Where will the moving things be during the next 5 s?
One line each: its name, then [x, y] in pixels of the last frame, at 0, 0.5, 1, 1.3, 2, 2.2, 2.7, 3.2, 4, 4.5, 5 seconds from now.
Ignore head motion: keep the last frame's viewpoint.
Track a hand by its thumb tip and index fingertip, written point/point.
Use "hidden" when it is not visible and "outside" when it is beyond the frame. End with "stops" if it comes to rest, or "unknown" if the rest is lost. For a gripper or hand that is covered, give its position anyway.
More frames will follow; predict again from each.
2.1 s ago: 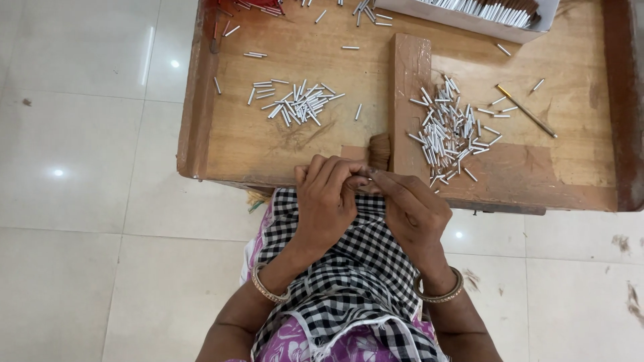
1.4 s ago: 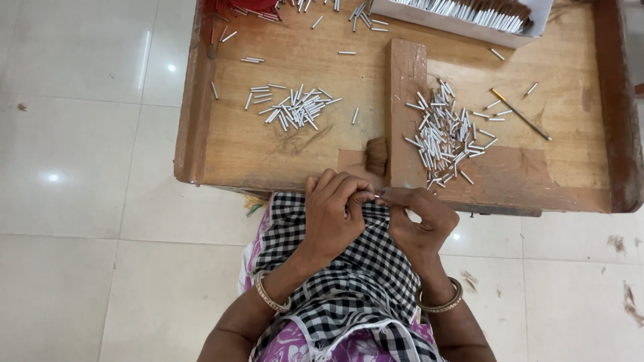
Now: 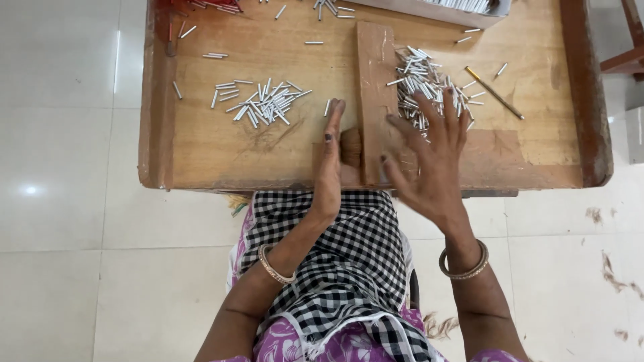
small silver ferrule: hidden hidden hidden hidden hidden hidden hidden [355, 169] [370, 176] [364, 175] [362, 179]
left hand: [325, 135]/[337, 102] [318, 142]/[337, 108] [345, 171]/[351, 149] [350, 167]/[350, 157] [367, 175]/[364, 171] [354, 178]/[360, 174] [270, 127]/[265, 120] [347, 165]/[342, 163] [353, 171]/[356, 166] [346, 172]/[348, 167] [346, 176]/[352, 171]
right hand: [395, 147]/[398, 114] [349, 179]/[352, 148] [359, 164]/[361, 160] [358, 166]/[360, 160] [390, 173]/[379, 165] [392, 170]/[378, 168] [386, 173]/[371, 163] [383, 176]/[375, 169] [392, 180]/[384, 165] [380, 181]/[370, 159] [382, 185]/[380, 172]

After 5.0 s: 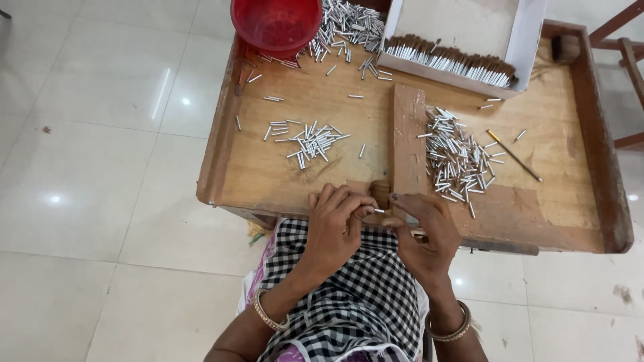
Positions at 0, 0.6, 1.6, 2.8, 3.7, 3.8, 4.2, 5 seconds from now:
small silver ferrule: [378, 210] [380, 219] [416, 158] stops
left hand: [363, 207]/[369, 203] [367, 215]/[371, 217] [371, 198]/[372, 187] [377, 211]/[373, 208] [369, 209]/[367, 207] [365, 209]/[366, 207] [361, 201]/[363, 202] [361, 206]/[362, 202]
right hand: [395, 218]/[395, 205] [398, 224]/[392, 218] [379, 199]/[383, 190] [395, 215]/[388, 208] [392, 209]/[392, 207] [397, 207]/[392, 205] [399, 212]/[388, 203] [385, 209]/[376, 199]

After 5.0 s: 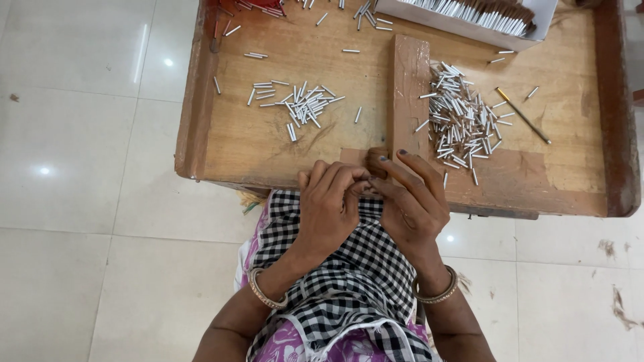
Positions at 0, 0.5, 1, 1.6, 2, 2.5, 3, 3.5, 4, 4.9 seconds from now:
small silver ferrule: [368, 181] [375, 186] [379, 193] hidden hidden hidden hidden hidden hidden hidden
small silver ferrule: hidden hidden hidden hidden hidden hidden hidden hidden [298, 140] [379, 186]
tuft of brown bristles: hidden hidden hidden hidden hidden [384, 175] [392, 182] [384, 185] [372, 187] [387, 188]
left hand: [362, 181]/[362, 177] [357, 185]/[367, 178] [363, 188]/[368, 192] [369, 185]/[358, 146] [369, 174]/[371, 150] [372, 164]/[374, 148] [387, 181]/[382, 178] [376, 185]/[375, 179] [289, 136]/[291, 128] [351, 184]/[365, 171]
right hand: [387, 183]/[378, 174] [395, 185]/[387, 178] [393, 196]/[390, 190] [418, 172]/[426, 157] [383, 168]/[383, 161] [396, 180]/[396, 173] [408, 184]/[397, 172] [401, 187]/[391, 180] [392, 187]/[377, 177] [408, 187]/[398, 182]

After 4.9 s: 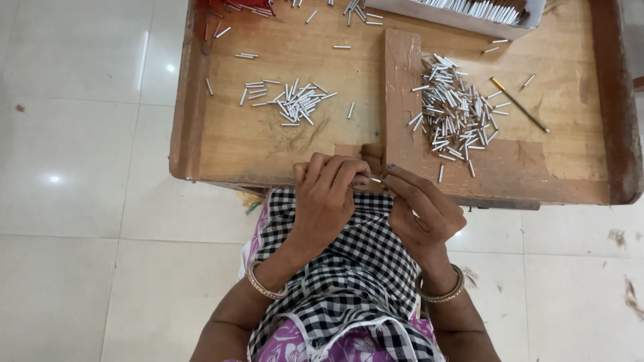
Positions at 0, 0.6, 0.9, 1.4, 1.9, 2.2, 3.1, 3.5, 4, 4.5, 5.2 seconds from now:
small silver ferrule: [374, 180] [367, 177] [363, 178] [368, 182] [377, 191] [377, 189] [381, 199] [381, 194] [383, 197] [404, 169] hidden
left hand: [347, 179]/[359, 165] [348, 179]/[359, 169] [350, 185]/[360, 170] [353, 184]/[359, 173] [360, 188]/[365, 188] [361, 185]/[365, 187] [361, 193]/[372, 196] [366, 188]/[372, 191] [368, 189]/[374, 192] [367, 177]/[364, 146] [368, 163]/[368, 152]
right hand: [403, 180]/[392, 175] [392, 186]/[379, 173] [386, 179]/[378, 165] [390, 183]/[384, 171] [398, 193]/[390, 187] [391, 194]/[387, 182] [396, 193]/[389, 196] [397, 197]/[395, 188] [400, 196]/[396, 189] [418, 177]/[416, 172] [377, 163]/[378, 158]

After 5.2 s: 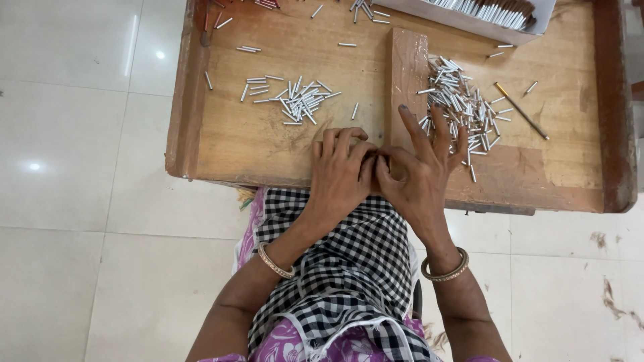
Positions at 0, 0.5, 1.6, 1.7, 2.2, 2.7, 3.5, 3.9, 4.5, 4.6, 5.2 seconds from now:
small silver ferrule: hidden hidden [294, 125] [305, 135] [381, 184] [374, 178] [370, 176] [365, 178] [376, 187] [377, 189] hidden
tuft of brown bristles: hidden [395, 167] [377, 179] [377, 180] [388, 186] [383, 180] hidden hidden hidden hidden hidden
left hand: [370, 161]/[370, 150] [389, 167]/[386, 160] [291, 127]/[288, 123] [303, 134]/[300, 129] [371, 180]/[371, 177] [358, 173]/[361, 171] [356, 173]/[355, 172] [348, 182]/[356, 174] [361, 181]/[365, 182] [362, 184]/[369, 186] [369, 184]/[359, 139]
right hand: [380, 162]/[381, 157] [397, 171]/[401, 166] [396, 178]/[384, 174] [389, 177]/[383, 175] [400, 182]/[396, 178] [394, 180]/[389, 164] [387, 182]/[381, 159] [387, 192]/[382, 187] [394, 192]/[388, 183] [397, 192]/[390, 186] [381, 156]/[382, 148]

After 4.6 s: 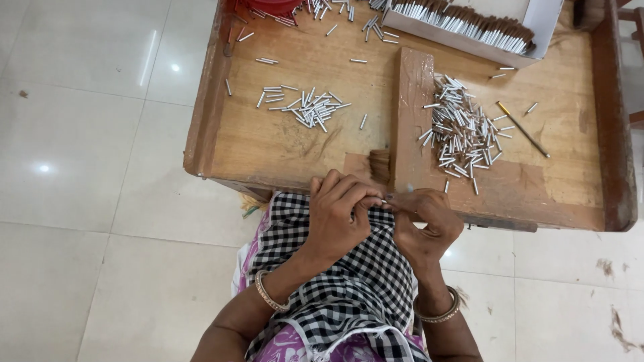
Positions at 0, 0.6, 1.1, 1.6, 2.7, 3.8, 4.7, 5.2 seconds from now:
small silver ferrule: [383, 201] hidden hidden [418, 140] stops
small silver ferrule: hidden hidden hidden hidden hidden [378, 174] [383, 197] [373, 188]
tuft of brown bristles: hidden hidden hidden [403, 182] [392, 192] [391, 184] [390, 200] hidden
left hand: [369, 195]/[375, 198] [375, 197]/[368, 153] [375, 173]/[375, 161] [390, 178]/[393, 172] [330, 152]/[333, 147] [366, 170]/[368, 164] [374, 191]/[372, 186] [370, 189]/[366, 184]
right hand: [402, 205]/[396, 198] [387, 170]/[388, 163] [384, 173]/[386, 167] [400, 185]/[406, 182] [409, 193]/[401, 185] [402, 189]/[405, 184] [408, 201]/[398, 189] [393, 197]/[385, 186]

